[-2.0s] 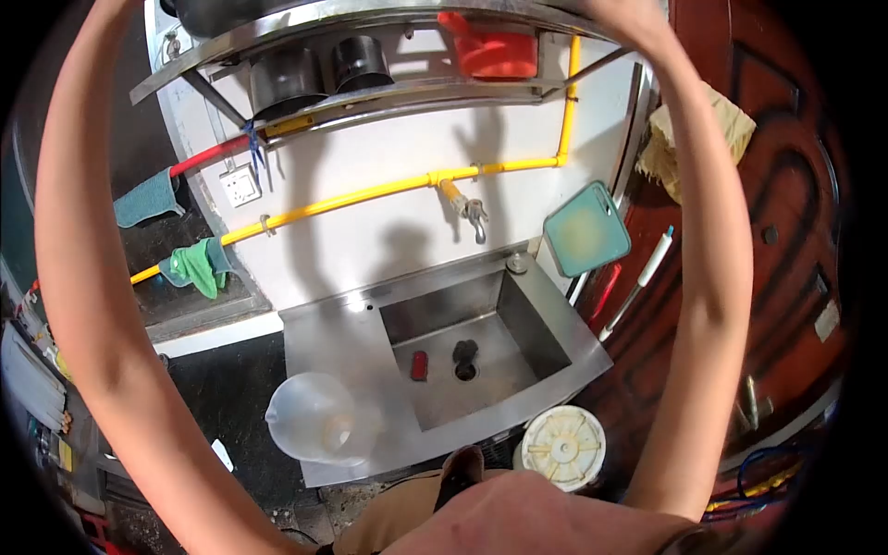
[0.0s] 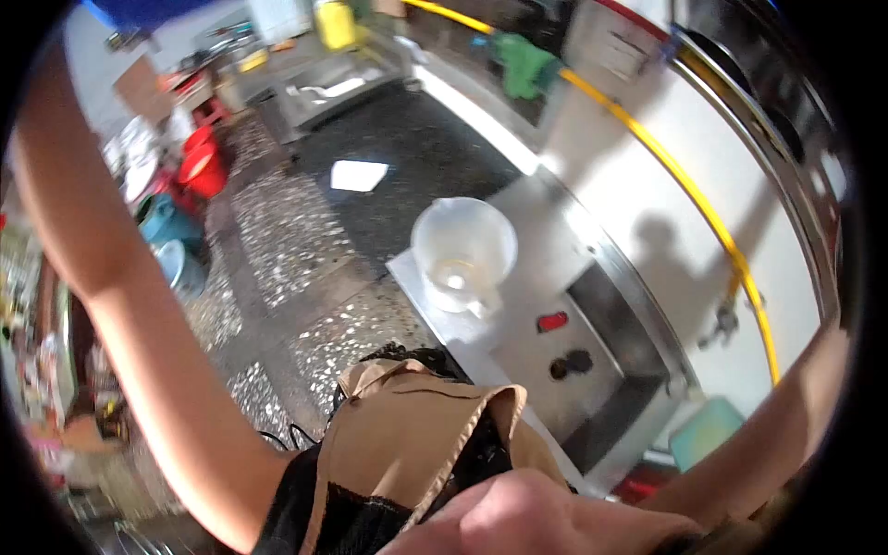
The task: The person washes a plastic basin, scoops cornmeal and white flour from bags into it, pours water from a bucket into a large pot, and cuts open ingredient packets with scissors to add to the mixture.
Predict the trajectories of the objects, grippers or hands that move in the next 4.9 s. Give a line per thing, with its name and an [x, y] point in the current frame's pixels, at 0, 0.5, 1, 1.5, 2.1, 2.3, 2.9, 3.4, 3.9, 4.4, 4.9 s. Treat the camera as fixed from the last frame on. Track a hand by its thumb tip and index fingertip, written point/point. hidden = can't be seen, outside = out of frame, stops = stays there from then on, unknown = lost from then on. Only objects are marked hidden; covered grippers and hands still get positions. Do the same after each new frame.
blue plastic basin: [132, 11] [233, 203] [351, 141] [383, 121] [327, 106] stops
long-handled metal ladle: hidden hidden hidden hidden [232, 43] [232, 43] [232, 43] [230, 42] [238, 45] [270, 48] [284, 51]
large stainless steel basin: hidden hidden [240, 45] [240, 45] [240, 45] [240, 45] [240, 45] [240, 45] [240, 45] [239, 46] [211, 48]

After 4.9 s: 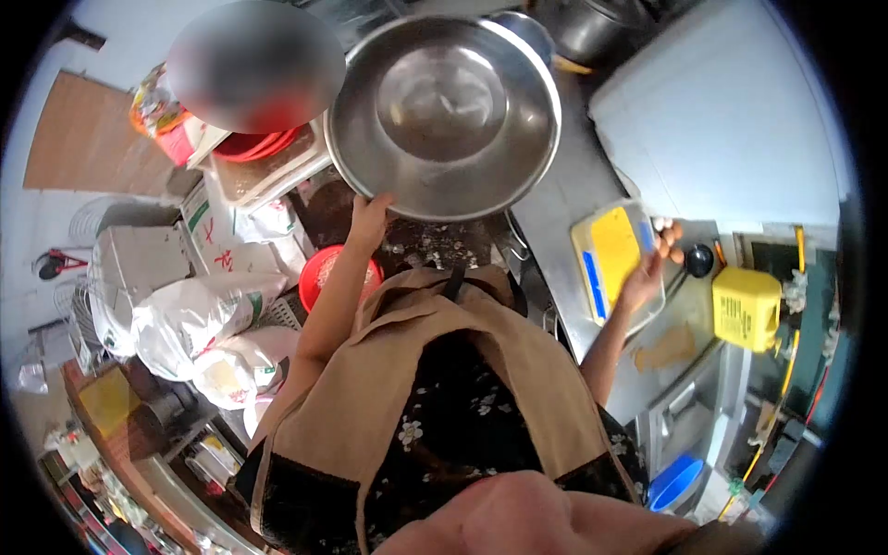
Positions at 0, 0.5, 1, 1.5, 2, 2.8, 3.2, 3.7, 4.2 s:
large stainless steel basin: [443, 118] [333, 92] [428, 100] [506, 144] [488, 128] [571, 151] [594, 168] stops
left hand: [387, 195]/[383, 186] [295, 188]/[293, 182] [358, 141]/[363, 140] [438, 166]/[438, 169] [427, 158]/[428, 166] [530, 165]/[527, 176] [643, 375]/[640, 379] [662, 482]/[659, 481] [678, 483]/[672, 475]
right hand: [647, 255]/[653, 253] [407, 115]/[409, 114] [477, 168]/[472, 169] [534, 219]/[528, 219] [528, 192]/[520, 195] [567, 296]/[559, 292] [634, 396]/[628, 388] [614, 521]/[616, 516] [603, 523]/[604, 519]

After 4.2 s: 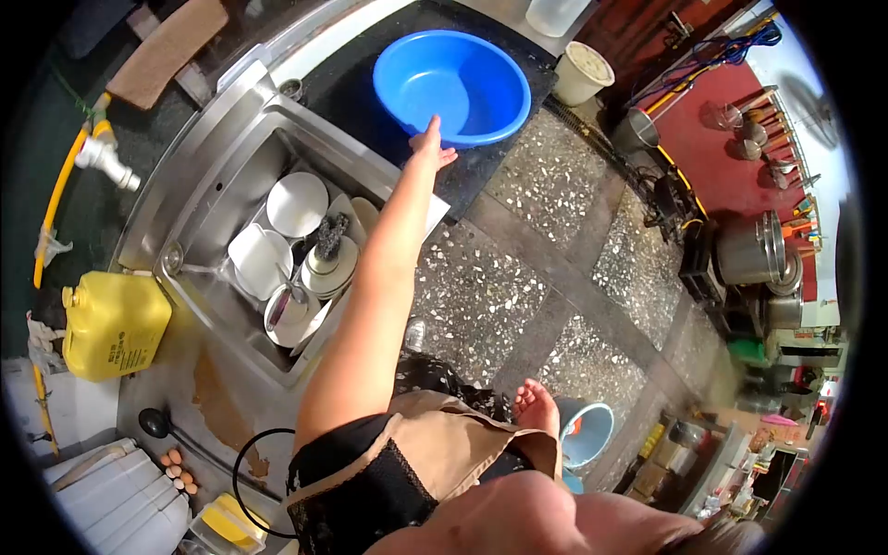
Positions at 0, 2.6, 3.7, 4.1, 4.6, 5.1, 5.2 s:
blue plastic basin: [451, 87] hidden [305, 179] [340, 237] [313, 218] [240, 543] outside

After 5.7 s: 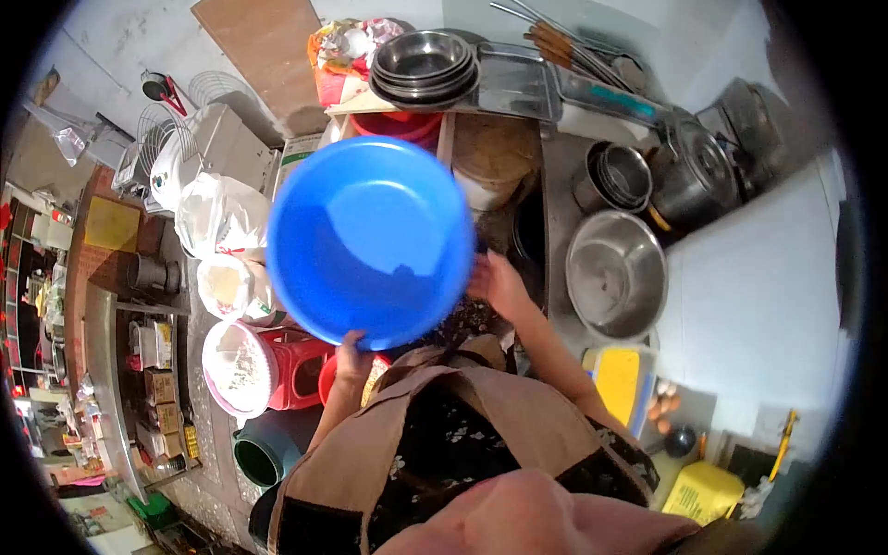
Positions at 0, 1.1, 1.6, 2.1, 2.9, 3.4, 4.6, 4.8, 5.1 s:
blue plastic basin: [370, 241] [291, 93] [349, 104] [401, 103] [414, 81] [416, 50] [516, 1] stops
stack of steel bowls: [423, 68] [434, 55] [494, 64] [501, 57] [511, 61] stops
orange, red and white cornmeal bag: [347, 58] [347, 58] [347, 58] [347, 58] [347, 58] [347, 58] [353, 41] stops
small white bowl: hidden [355, 38] [355, 38] [355, 38] [355, 38] [355, 38] [355, 38] [358, 30] [383, 45]
left hand: [360, 333]/[362, 320] [303, 138]/[306, 137] [327, 149]/[327, 148] [365, 146]/[368, 151] [385, 115]/[388, 123] [379, 85]/[381, 89] [347, 28]/[349, 21] [347, 19]/[348, 18] [356, 28]/[362, 22]
right hand: [486, 255]/[470, 259] [471, 80]/[468, 84] [511, 93]/[507, 97] [522, 74]/[517, 80] [565, 90]/[559, 93] [473, 51]/[483, 55] outside [383, 9]/[388, 3] [391, 43]/[398, 40]

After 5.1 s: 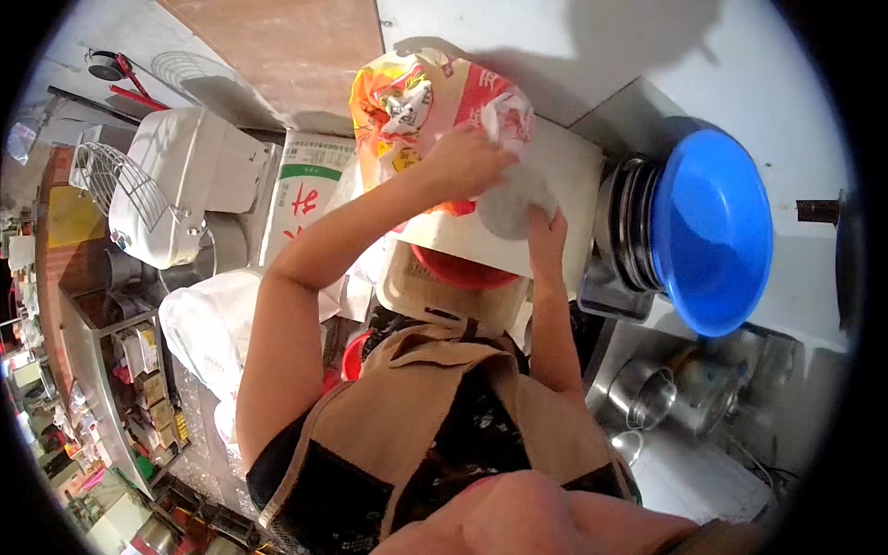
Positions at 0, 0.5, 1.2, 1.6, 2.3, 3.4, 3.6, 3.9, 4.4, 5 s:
orange, red and white cornmeal bag: [437, 128] [455, 131] [462, 118] [449, 162] [437, 141] [489, 128] [500, 117] [540, 97] [573, 73] [517, 126]
small white bowl: [515, 203] [557, 214] stops
left hand: [492, 186]/[505, 160] [443, 66]/[453, 39] outside [406, 220]/[381, 182] [393, 191]/[390, 168] [511, 203]/[466, 162] [429, 231]/[378, 234] [392, 216]/[381, 227] [459, 199]/[450, 190] [391, 200]/[360, 183]
right hand: [531, 210]/[539, 190] [564, 227]/[575, 224] [440, 189]/[432, 129] [479, 278]/[433, 227] [465, 86]/[446, 100] [490, 120]/[473, 111] [542, 71]/[522, 57] [685, 32]/outside outside [525, 37]/[507, 42]

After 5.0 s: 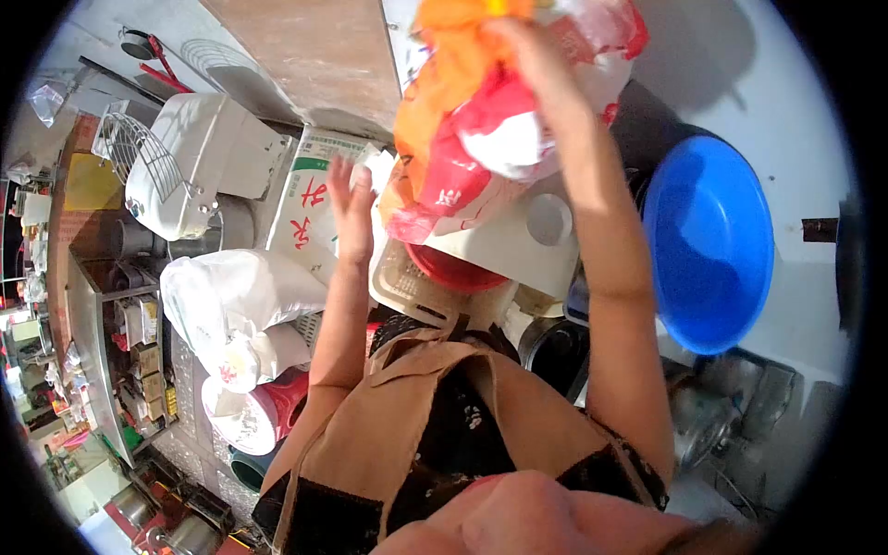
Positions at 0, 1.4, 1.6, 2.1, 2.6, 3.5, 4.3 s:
orange, red and white cornmeal bag: [493, 118] [461, 163] [479, 164] [488, 183] [487, 197] [528, 193] [559, 204]
small white bowl: [549, 218] hidden hidden [568, 246] hidden hidden [711, 247]
left hand: [366, 178]/[346, 165] [388, 142]/[407, 127] [400, 140]/[410, 125] [420, 172]/[414, 145] [441, 200]/[442, 184] [505, 185]/[504, 174] [534, 169]/[533, 159]
right hand: [485, 28]/[474, 35] [473, 202]/[470, 200] [542, 221]/[540, 203] [546, 271]/[556, 261] [492, 161]/[506, 140] [535, 148]/[517, 138] [741, 256]/[719, 239]

